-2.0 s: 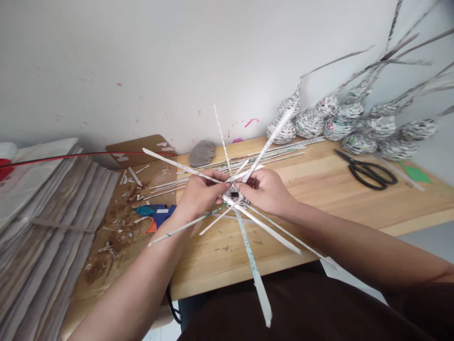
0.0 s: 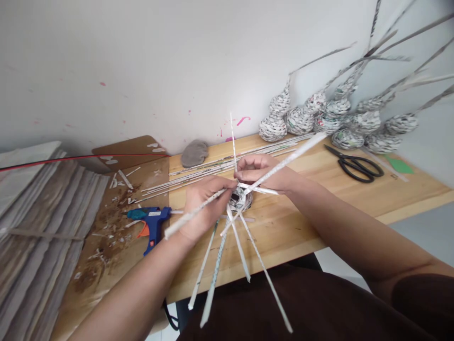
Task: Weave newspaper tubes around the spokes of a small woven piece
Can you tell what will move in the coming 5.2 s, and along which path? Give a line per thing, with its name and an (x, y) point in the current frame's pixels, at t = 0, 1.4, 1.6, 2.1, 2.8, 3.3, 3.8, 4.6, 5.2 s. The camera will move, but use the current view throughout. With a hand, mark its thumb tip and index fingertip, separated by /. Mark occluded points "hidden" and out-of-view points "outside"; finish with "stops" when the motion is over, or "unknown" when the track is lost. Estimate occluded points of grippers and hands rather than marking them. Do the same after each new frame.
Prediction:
small woven newspaper gourd with spokes: (239, 199) (237, 202) (236, 202) (234, 200) (235, 200) (236, 203) (229, 197) (232, 194) (235, 198)
left hand: (234, 188)/(238, 187) (235, 186)/(232, 187) (236, 188)/(231, 188) (232, 183)/(228, 182) (234, 183)/(229, 182) (234, 187)/(227, 188) (229, 182)/(223, 176) (229, 176)/(224, 179) (229, 185)/(234, 185)
right hand: (233, 178)/(238, 176) (241, 187)/(234, 181) (241, 184)/(231, 181) (240, 182)/(234, 181) (244, 184)/(236, 182) (241, 187)/(238, 183) (234, 187)/(233, 179) (230, 176)/(238, 177) (232, 178)/(238, 179)

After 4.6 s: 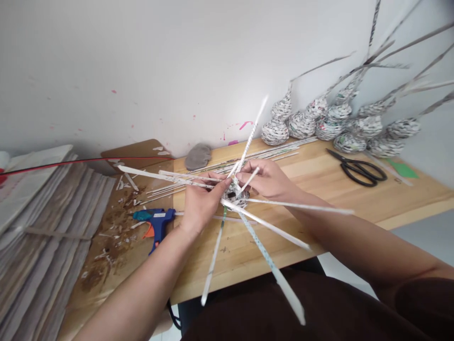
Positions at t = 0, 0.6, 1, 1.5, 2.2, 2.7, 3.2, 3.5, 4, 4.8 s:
small woven newspaper gourd with spokes: (236, 196) (238, 201) (232, 200) (232, 201) (232, 206) stops
left hand: (233, 179)/(228, 182) (232, 188)/(237, 188) (227, 187)/(234, 188) (235, 190)/(234, 187) (233, 191)/(230, 195) (235, 189)/(232, 187) (233, 193)/(233, 191) (234, 193)/(234, 192) (231, 194)/(235, 193) (232, 197)/(234, 195)
right hand: (233, 178)/(241, 180) (236, 180)/(241, 182) (235, 191)/(237, 184) (235, 193)/(236, 180) (236, 197)/(236, 188) (235, 188)/(238, 189) (231, 195)/(235, 195) (230, 194)/(236, 196) (228, 188)/(244, 197) (236, 195)/(240, 195)

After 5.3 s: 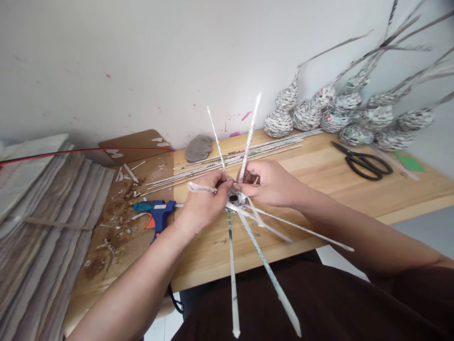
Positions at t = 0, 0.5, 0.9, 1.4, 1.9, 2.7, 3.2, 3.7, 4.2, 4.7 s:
small woven newspaper gourd with spokes: (236, 201) (236, 199) (237, 199) (239, 204) (234, 179) (233, 187) (235, 191) (228, 186) (219, 190) (190, 219)
left hand: (231, 181)/(231, 189) (244, 184)/(235, 177) (238, 185)/(237, 180) (242, 189)/(237, 191) (228, 167)/(222, 171) (231, 173)/(225, 174) (231, 173)/(226, 177) (223, 169)/(218, 172) (208, 173)/(205, 175) (176, 194)/(180, 195)
right hand: (237, 187)/(239, 186) (239, 185)/(236, 183) (239, 180)/(244, 184) (233, 185)/(231, 189) (241, 164)/(241, 166) (242, 174)/(232, 174) (240, 180)/(229, 178) (243, 183)/(233, 174) (236, 190)/(232, 189) (209, 198)/(195, 183)

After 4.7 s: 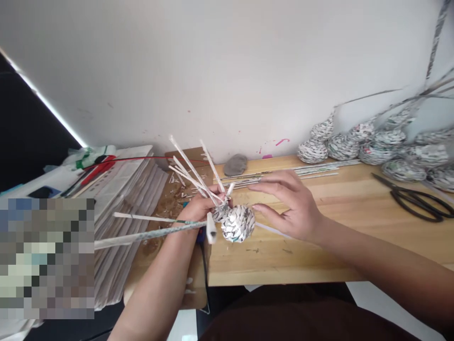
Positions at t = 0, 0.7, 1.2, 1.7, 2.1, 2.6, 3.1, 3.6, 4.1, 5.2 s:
small woven newspaper gourd with spokes: (235, 221) (228, 244) (222, 238) (193, 224) (186, 204) (180, 196) (178, 196) (176, 224) (177, 247) (195, 209)
blue hot glue gun: (201, 236) (201, 236) (201, 236) (201, 236) (201, 236) (197, 219) (195, 221) (202, 205) (210, 188) (227, 204)
left hand: (229, 197)/(226, 200) (231, 218)/(231, 210) (219, 211)/(219, 209) (182, 207)/(184, 207) (167, 194)/(168, 193) (163, 188)/(158, 189) (160, 188)/(156, 192) (152, 211)/(159, 208) (165, 223)/(173, 224) (185, 193)/(184, 197)
right hand: (256, 205)/(251, 190) (228, 215)/(224, 220) (236, 213)/(237, 210) (238, 197)/(238, 202) (203, 227)/(212, 223) (201, 237)/(199, 231) (202, 246)/(199, 233) (193, 229)/(203, 229) (204, 200)/(211, 197) (225, 217)/(231, 218)

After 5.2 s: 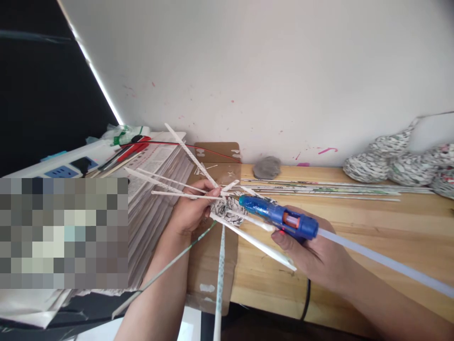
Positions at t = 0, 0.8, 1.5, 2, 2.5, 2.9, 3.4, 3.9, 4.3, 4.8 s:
small woven newspaper gourd with spokes: (231, 210) (231, 212) (230, 212) (231, 212) (232, 213) (232, 214) (232, 214) (222, 224) (209, 237) (213, 255)
blue hot glue gun: (282, 217) (283, 218) (286, 216) (286, 214) (283, 214) (282, 215) (277, 218) (297, 191) (257, 215) (233, 214)
right hand: (272, 230)/(277, 232) (274, 230)/(282, 238) (276, 231)/(286, 239) (278, 231)/(286, 239) (277, 229)/(285, 237) (275, 228)/(286, 239) (274, 230)/(286, 239) (286, 201)/(286, 204) (253, 209)/(259, 226) (229, 229)/(233, 241)

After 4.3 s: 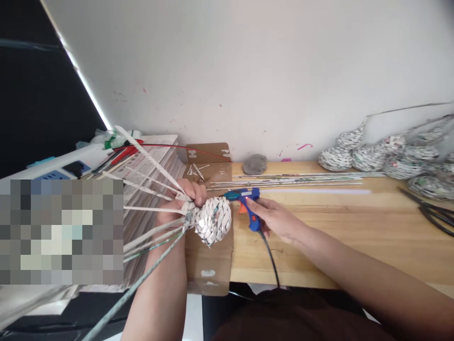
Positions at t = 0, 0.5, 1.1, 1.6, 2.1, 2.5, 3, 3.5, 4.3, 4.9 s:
small woven newspaper gourd with spokes: (209, 220) (214, 231) (214, 225) (222, 201) (223, 198) (223, 199) (224, 196) (226, 197) (229, 199) (244, 202)
blue hot glue gun: (248, 202) (227, 204) (228, 226) stops
long rolled newspaper tube: hidden hidden hidden (313, 166) (328, 174) (329, 176) (331, 181) (330, 187) (333, 189) (357, 195)
left hand: (187, 201)/(191, 200) (198, 207)/(202, 211) (194, 205)/(199, 208) (209, 185)/(205, 189) (212, 182)/(206, 189) (213, 182)/(208, 188) (217, 181)/(212, 188) (223, 186)/(217, 189) (225, 188)/(221, 190) (239, 191)/(236, 191)
right hand: (245, 198)/(251, 213) (225, 219)/(229, 229) (234, 189)/(235, 189) (262, 166)/(256, 169) (274, 182)/(264, 182) (274, 182)/(265, 182) (271, 185)/(266, 187) (260, 188)/(258, 192) (260, 187)/(257, 194) (265, 190)/(261, 188)

